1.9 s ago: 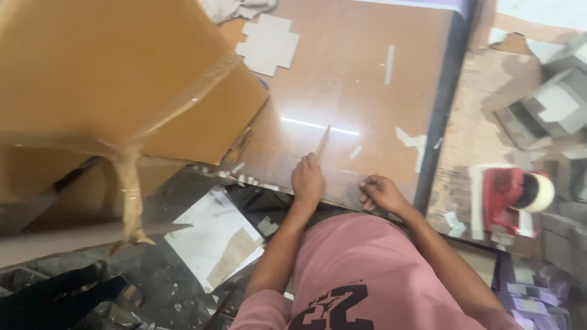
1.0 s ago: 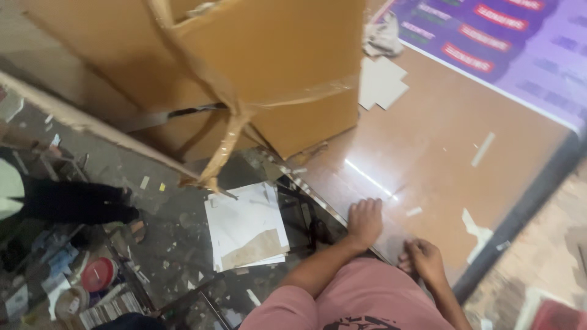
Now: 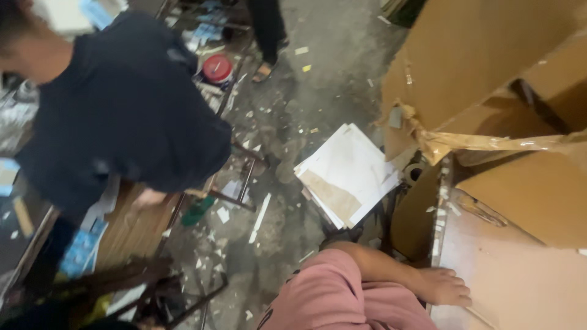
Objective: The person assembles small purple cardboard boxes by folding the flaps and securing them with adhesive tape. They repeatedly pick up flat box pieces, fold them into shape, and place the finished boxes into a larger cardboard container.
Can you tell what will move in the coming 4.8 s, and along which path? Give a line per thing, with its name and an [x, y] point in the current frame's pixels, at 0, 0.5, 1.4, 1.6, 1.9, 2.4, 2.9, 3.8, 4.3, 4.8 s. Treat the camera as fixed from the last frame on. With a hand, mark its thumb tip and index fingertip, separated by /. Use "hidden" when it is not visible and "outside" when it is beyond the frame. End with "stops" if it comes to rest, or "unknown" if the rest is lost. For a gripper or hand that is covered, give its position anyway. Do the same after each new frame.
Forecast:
flat wooden creasing stick: [478, 316] [495, 312] [533, 301] [531, 304] [517, 312] [516, 301] [521, 289] [566, 298] outside [558, 290]
left hand: [456, 303]/[467, 306] outside [495, 291]/[510, 291] [490, 290]/[503, 290] [484, 297]/[500, 297] [488, 287]/[500, 281] [495, 280]/[503, 274] [554, 291]/[553, 288] outside outside

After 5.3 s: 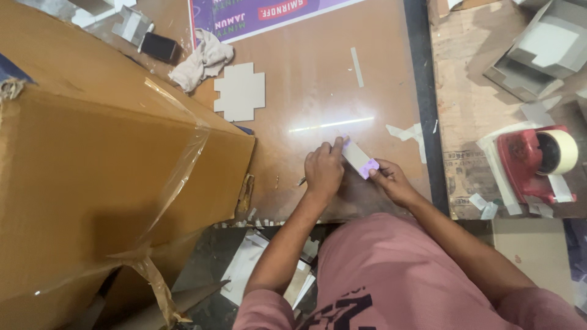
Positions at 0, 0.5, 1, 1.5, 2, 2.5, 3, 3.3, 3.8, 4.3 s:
flat wooden creasing stick: [305, 180] [344, 160] [345, 177] [351, 182] [348, 169] [362, 183] [351, 158] [342, 150] [361, 173] [375, 173]
small purple cardboard box: [359, 159] [352, 161] [351, 170] [352, 170] [363, 162] [360, 168] [365, 173] [362, 169] [359, 164] [363, 160]
left hand: [336, 157]/[340, 139] [336, 170]/[345, 150] [351, 185]/[360, 170] [350, 187]/[364, 174] [342, 176]/[349, 162] [353, 191]/[363, 176] [346, 165]/[358, 148] [338, 160]/[345, 143] [352, 186]/[363, 170] [360, 174]/[371, 157]
right hand: [371, 172]/[362, 169] [369, 186]/[365, 173] [367, 183]/[360, 178] [372, 179]/[364, 175] [369, 184]/[364, 176] [373, 188]/[363, 177] [377, 182]/[368, 174] [376, 180]/[367, 174] [370, 184]/[364, 168] [373, 177]/[367, 171]

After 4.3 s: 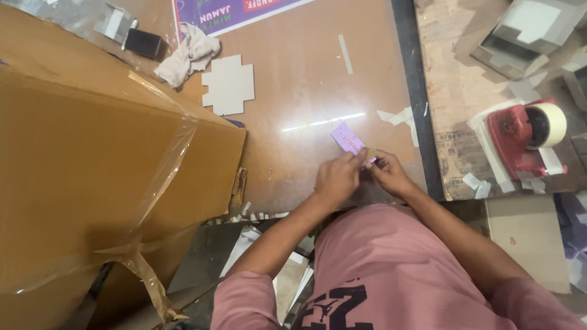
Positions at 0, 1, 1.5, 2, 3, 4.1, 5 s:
flat wooden creasing stick: [365, 156] [339, 137] [345, 131] [309, 147] [352, 168] [342, 141] [354, 118]
small purple cardboard box: [353, 145] [362, 136] [358, 141] [369, 146] [360, 141] [368, 139] [373, 147]
left hand: [350, 158]/[360, 141] [334, 149]/[340, 129] [336, 143]/[345, 125] [340, 139]/[347, 129] [348, 179]/[354, 165] [376, 157]/[382, 149] [365, 119]/[364, 114]
right hand: [364, 162]/[359, 157] [367, 160]/[362, 160] [380, 143]/[371, 145] [384, 172]/[370, 113] [368, 163]/[377, 110] [387, 166]/[381, 110] [380, 171]/[389, 108]

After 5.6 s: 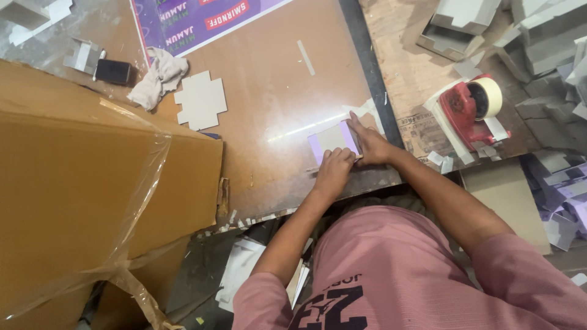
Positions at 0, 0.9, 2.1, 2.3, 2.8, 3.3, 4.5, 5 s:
flat wooden creasing stick: [321, 168] [312, 147] [278, 188] [300, 176] [303, 140] [296, 144] [330, 152] [290, 148]
small purple cardboard box: [334, 144] [331, 141] [327, 151] [325, 149] [330, 159] [327, 158] [320, 151] [322, 154]
left hand: [347, 165]/[354, 159] [343, 161]/[353, 153] [308, 200]/[317, 187] [298, 188]/[302, 172] [304, 150]/[303, 134] [298, 149]/[293, 136] [333, 160]/[327, 144] [292, 152]/[287, 144]
right hand: [356, 165]/[353, 108] [353, 168]/[346, 115] [352, 172]/[337, 128] [346, 172]/[338, 133] [340, 167]/[345, 149] [339, 160]/[340, 147] [337, 153]/[341, 144] [326, 166]/[327, 135]

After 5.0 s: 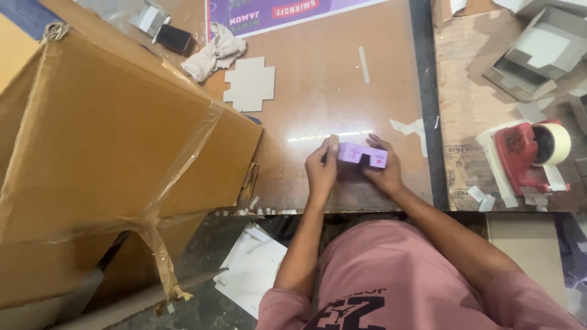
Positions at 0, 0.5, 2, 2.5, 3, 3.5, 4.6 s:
flat wooden creasing stick: [333, 142] [366, 165] [334, 151] [374, 152] [347, 152] [326, 148] [327, 182]
small purple cardboard box: [362, 156] [359, 163] [354, 154] [348, 158] [355, 154] [345, 169] [341, 163]
left hand: [335, 146]/[330, 138] [365, 169]/[365, 157] [338, 150]/[335, 143] [373, 157]/[369, 141] [348, 157]/[347, 146] [322, 154]/[328, 144] [362, 171]/[367, 162]
right hand: [363, 169]/[371, 139] [362, 177]/[363, 149] [360, 158]/[360, 136] [365, 159]/[365, 146] [364, 160]/[371, 144] [362, 204]/[354, 166] [353, 193]/[372, 144]

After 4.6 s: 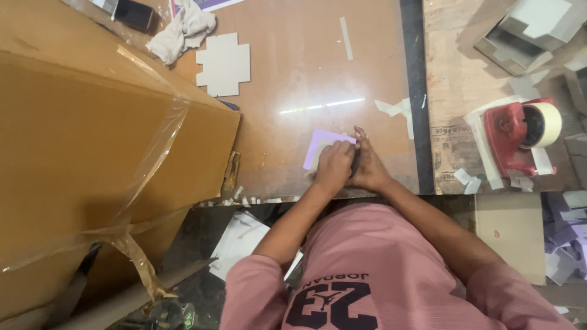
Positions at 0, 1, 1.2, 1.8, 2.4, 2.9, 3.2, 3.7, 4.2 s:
flat wooden creasing stick: [315, 171] [293, 177] [293, 177] [291, 184] [278, 161] [329, 138] [341, 158] [331, 147] [346, 149]
small purple cardboard box: [328, 151] [524, 264] outside hidden hidden hidden hidden hidden hidden
small purple cardboard box: hidden hidden outside outside [332, 109] [344, 157] [339, 151] [331, 142] [340, 137]
left hand: [350, 159]/[355, 150] [312, 172]/[317, 163] [311, 171]/[316, 163] [306, 181]/[305, 171] [279, 176]/[274, 157] [325, 155]/[330, 134] [336, 169]/[344, 149] [325, 158]/[330, 140] [336, 163]/[343, 141]
right hand: [341, 182]/[360, 131] [540, 278]/[540, 256] [584, 292]/[579, 283] [344, 146]/[347, 134] [354, 122]/[351, 121] [358, 165]/[354, 166] [359, 165]/[354, 165] [351, 167]/[349, 159] [349, 164]/[345, 158]

